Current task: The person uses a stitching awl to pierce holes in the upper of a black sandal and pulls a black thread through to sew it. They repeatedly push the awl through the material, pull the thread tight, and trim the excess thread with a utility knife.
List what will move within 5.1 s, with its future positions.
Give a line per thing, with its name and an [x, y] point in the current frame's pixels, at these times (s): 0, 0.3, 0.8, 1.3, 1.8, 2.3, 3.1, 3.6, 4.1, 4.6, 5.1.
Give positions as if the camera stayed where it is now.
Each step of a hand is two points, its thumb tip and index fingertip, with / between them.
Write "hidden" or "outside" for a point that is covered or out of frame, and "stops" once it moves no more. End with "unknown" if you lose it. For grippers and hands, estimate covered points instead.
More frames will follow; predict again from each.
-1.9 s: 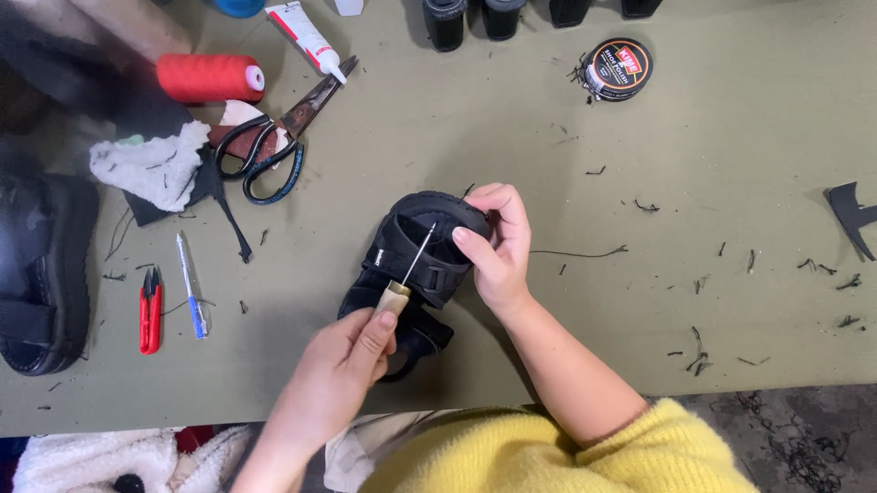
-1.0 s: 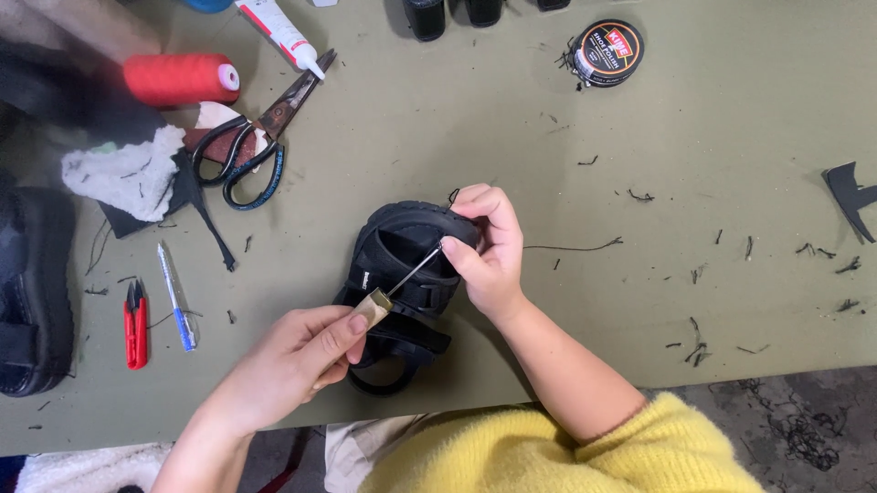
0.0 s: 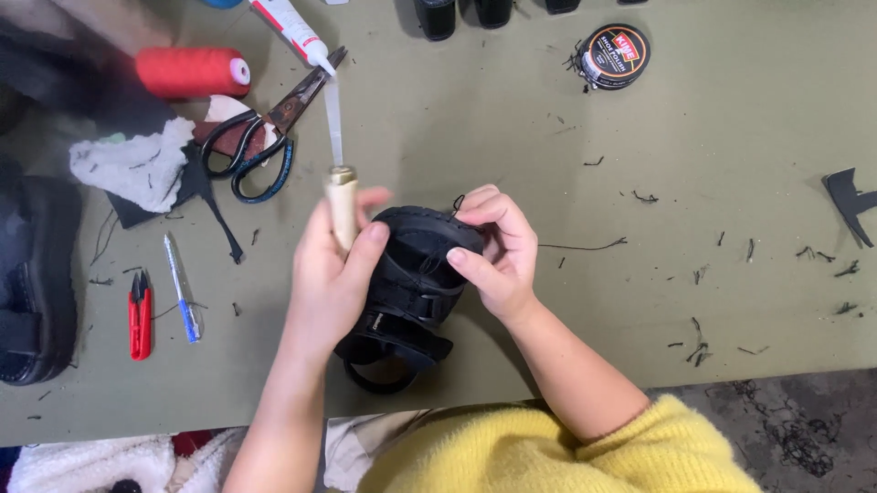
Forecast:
black strapped sandal: [408, 293] [408, 294] [402, 298] [393, 302] [394, 300] [396, 300] [365, 310] [366, 304] [379, 305] [370, 307] [355, 303]
wooden-handled stitching awl: [341, 181] [321, 188] [299, 202] [285, 211] [293, 207] [299, 207] [232, 229] [231, 222] [261, 223] [239, 228] [220, 231]
long black thread: [573, 248] [571, 250] [540, 251] [528, 253] [533, 250] [540, 249] [549, 253] [479, 233] [588, 204] [614, 201] [632, 199]
left hand: [376, 228]/[367, 204] [370, 217]/[356, 230] [359, 227]/[339, 246] [350, 237]/[330, 255] [355, 230]/[335, 249] [359, 229]/[336, 247] [308, 245]/[292, 259] [308, 238]/[288, 253] [330, 242]/[311, 254] [307, 241]/[297, 251] [285, 244]/[280, 250]
right hand: [455, 249]/[463, 227] [458, 219]/[456, 221] [477, 182]/[467, 204] [468, 157]/[458, 186] [490, 152]/[474, 182] [501, 149]/[484, 174] [498, 147]/[465, 131] [489, 242]/[480, 260] [720, 201]/[681, 228] unknown

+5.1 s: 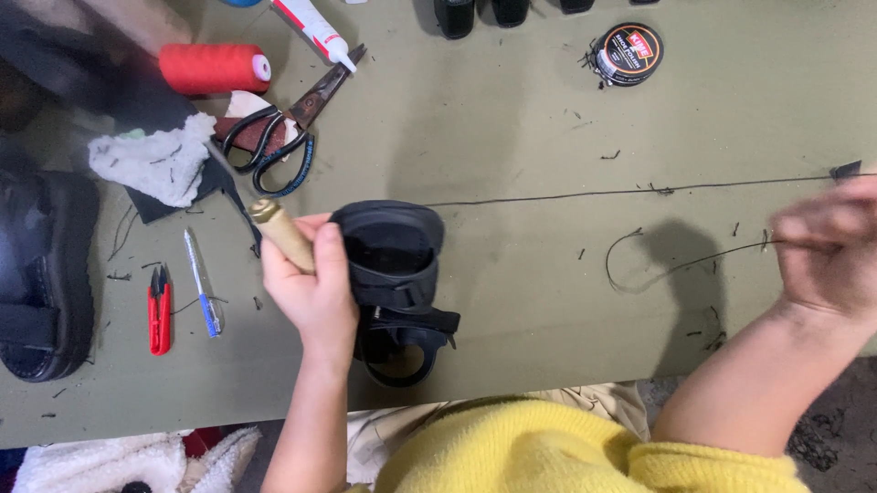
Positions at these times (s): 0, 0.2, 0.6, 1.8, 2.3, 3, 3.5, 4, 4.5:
black strapped sandal: [395, 289] [406, 295] [421, 289] [468, 269] [464, 261] [452, 243] [453, 245] [433, 293] [417, 302]
wooden-handled stitching awl: [267, 215] [283, 219] [317, 174] [487, 215] [497, 288] stops
long black thread: [658, 189] [617, 240] [617, 240] [617, 240] [617, 240] [617, 240] [617, 240] [617, 240] [509, 222]
left hand: [326, 230]/[321, 236] [339, 234]/[329, 238] [335, 201]/[348, 207] [481, 254]/[452, 268] [460, 243]/[448, 284] [476, 258]/[470, 276] [482, 279]/[471, 295] [390, 286]/[398, 252] [372, 304]/[381, 271]
right hand: [796, 196]/[811, 219] [747, 168]/[739, 138] [448, 250]/[443, 193] [476, 254]/[465, 205] [470, 250]/[460, 200] [464, 242]/[460, 199] [466, 238]/[460, 198] [461, 241]/[450, 199] [501, 227]/[500, 223]

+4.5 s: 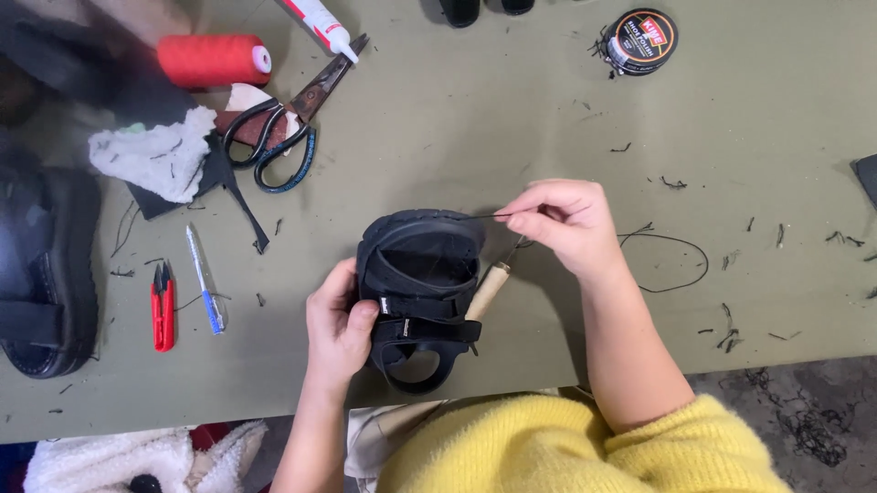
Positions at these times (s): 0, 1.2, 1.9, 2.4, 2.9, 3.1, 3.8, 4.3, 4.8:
black strapped sandal: [419, 297] [368, 254] stops
red thread snips: [163, 307] [163, 307] [163, 307] [163, 307] [163, 307] [163, 307] [179, 300] [642, 274] [686, 208]
long black thread: [514, 215] [651, 131] [635, 142] [633, 147] [624, 158] [615, 169] [614, 172] [648, 166] [652, 173]
left hand: [373, 299]/[382, 265] [323, 222]/[321, 236] [312, 274]/[318, 266] [265, 305]/[274, 295] [503, 312]/[503, 269] [483, 330]/[485, 291] [180, 322]/[167, 310] [647, 287]/[634, 307] [707, 212]/[710, 205]
right hand: [505, 220]/[504, 216] outside outside outside [858, 158]/[862, 166] [824, 171]/[827, 182] [822, 187]/[829, 206] outside outside

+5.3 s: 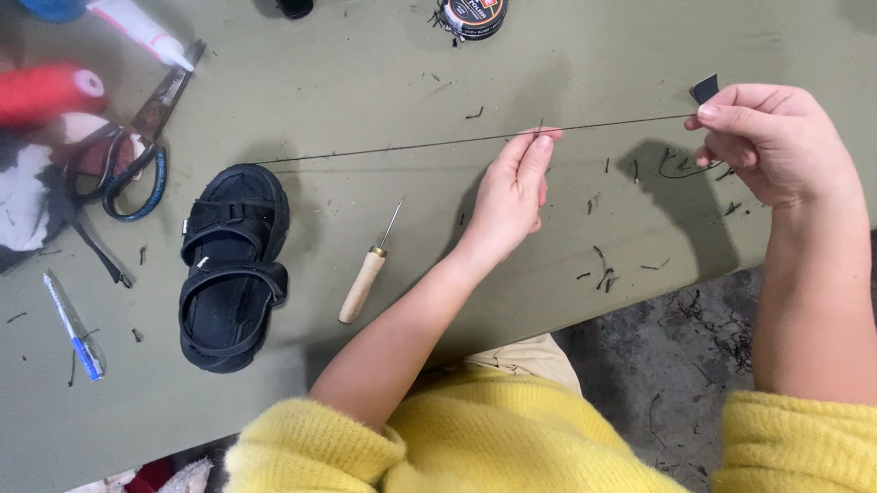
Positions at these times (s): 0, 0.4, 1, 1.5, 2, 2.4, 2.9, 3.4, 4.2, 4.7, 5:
black strapped sandal: [233, 266] [233, 266] [233, 266] [233, 266] [233, 266] [233, 266] [233, 266] [233, 266] [233, 266] [210, 269] [224, 279]
wooden-handled stitching awl: [374, 259] [374, 259] [374, 259] [374, 259] [374, 259] [374, 259] [374, 259] [374, 259] [391, 260] [74, 298] [78, 284]
red thread snips: [537, 140] [571, 142] [561, 143] [481, 198] [307, 291] [74, 317] outside [140, 295] [160, 288] stops
long black thread: [486, 138] [484, 141] [366, 169] [366, 169] [366, 169] [366, 169] [366, 169] [366, 169] [301, 141] [332, 169] [373, 168]
short piece of black thread: hidden hidden [682, 124] [628, 135] [401, 268] [293, 257] [22, 193] [138, 221] stops
left hand: [544, 138]/[563, 139] [577, 139]/[597, 142] [566, 144]/[586, 148] [509, 197]/[526, 160] [318, 275]/[318, 293] [92, 283]/[100, 279] outside [127, 298]/[111, 255] [364, 306]/[376, 251] [86, 308]/[75, 282] [92, 293]/[78, 258]
right hand: [701, 113]/[702, 119] [702, 119]/[704, 128] [713, 123]/[710, 130] [644, 157]/[634, 156] [435, 253]/[434, 261] [431, 237]/[431, 245] [363, 147]/[358, 153] [268, 147]/[256, 136] [310, 144]/[317, 151] [351, 172]/[353, 176] [395, 174]/[401, 181]

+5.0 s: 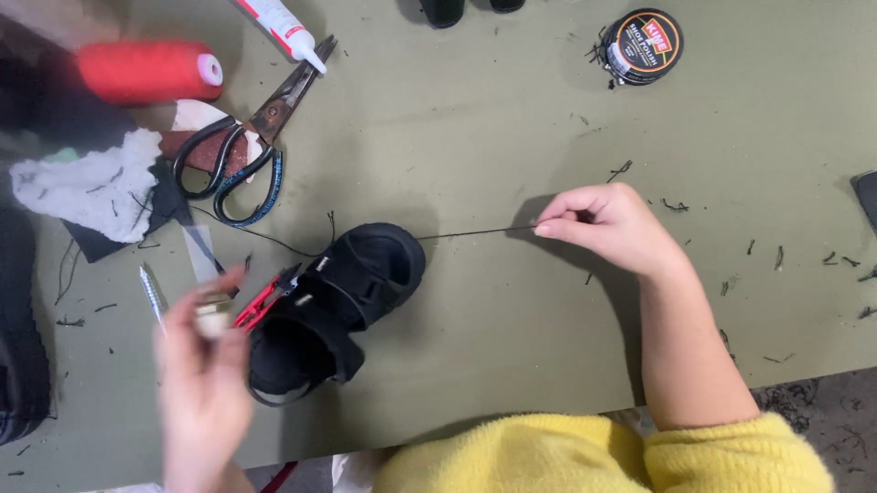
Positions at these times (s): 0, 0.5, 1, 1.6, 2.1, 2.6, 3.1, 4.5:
black strapped sandal: [336, 308] [354, 315] [383, 322] [390, 319] [389, 316] [402, 329] [414, 342] [423, 340]
wooden-handled stitching awl: [212, 315] [302, 328] [333, 339] [333, 338] [337, 337] [354, 353] [342, 357] [396, 309]
long black thread: [528, 227] [574, 192] [514, 194] [514, 194] [514, 194] [509, 201] [539, 195] [549, 194]
left hand: [240, 337]/[222, 292] [313, 348]/[297, 307] [344, 361]/[328, 322] [338, 360]/[326, 317] [336, 357]/[328, 317] [351, 377]/[349, 334] [347, 383]/[340, 332] [383, 326]/[392, 280]
right hand: [539, 230]/[542, 237] [759, 149]/[748, 177] [538, 222]/[529, 223] [414, 256]/[398, 247] [404, 243]/[393, 243] [392, 237]/[401, 238] [457, 222]/[454, 220] [437, 328]/[438, 291]

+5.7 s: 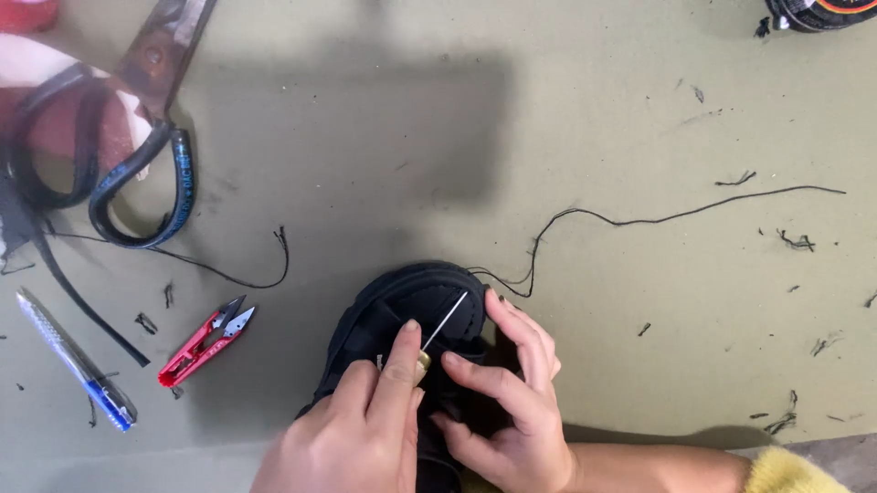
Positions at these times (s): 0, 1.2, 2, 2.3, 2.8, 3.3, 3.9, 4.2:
black strapped sandal: [418, 377] [391, 358] [388, 355] [389, 353] [392, 357] [401, 404] [426, 392] [426, 376]
wooden-handled stitching awl: [421, 362] [433, 354] [434, 346] [437, 344] [437, 351] [405, 373] [421, 338] [416, 337]
left hand: [412, 386]/[405, 323] [424, 366]/[417, 315] [426, 363]/[419, 309] [413, 383]/[419, 306] [418, 360]/[421, 312] [374, 394]/[371, 419] [408, 375]/[371, 385] [401, 376]/[366, 383]
right hand: [439, 402]/[448, 365] [437, 401]/[448, 365] [434, 397]/[446, 361] [433, 400]/[446, 361] [436, 405]/[446, 369] [422, 424]/[454, 356] [445, 420]/[469, 354] [450, 411]/[469, 351]

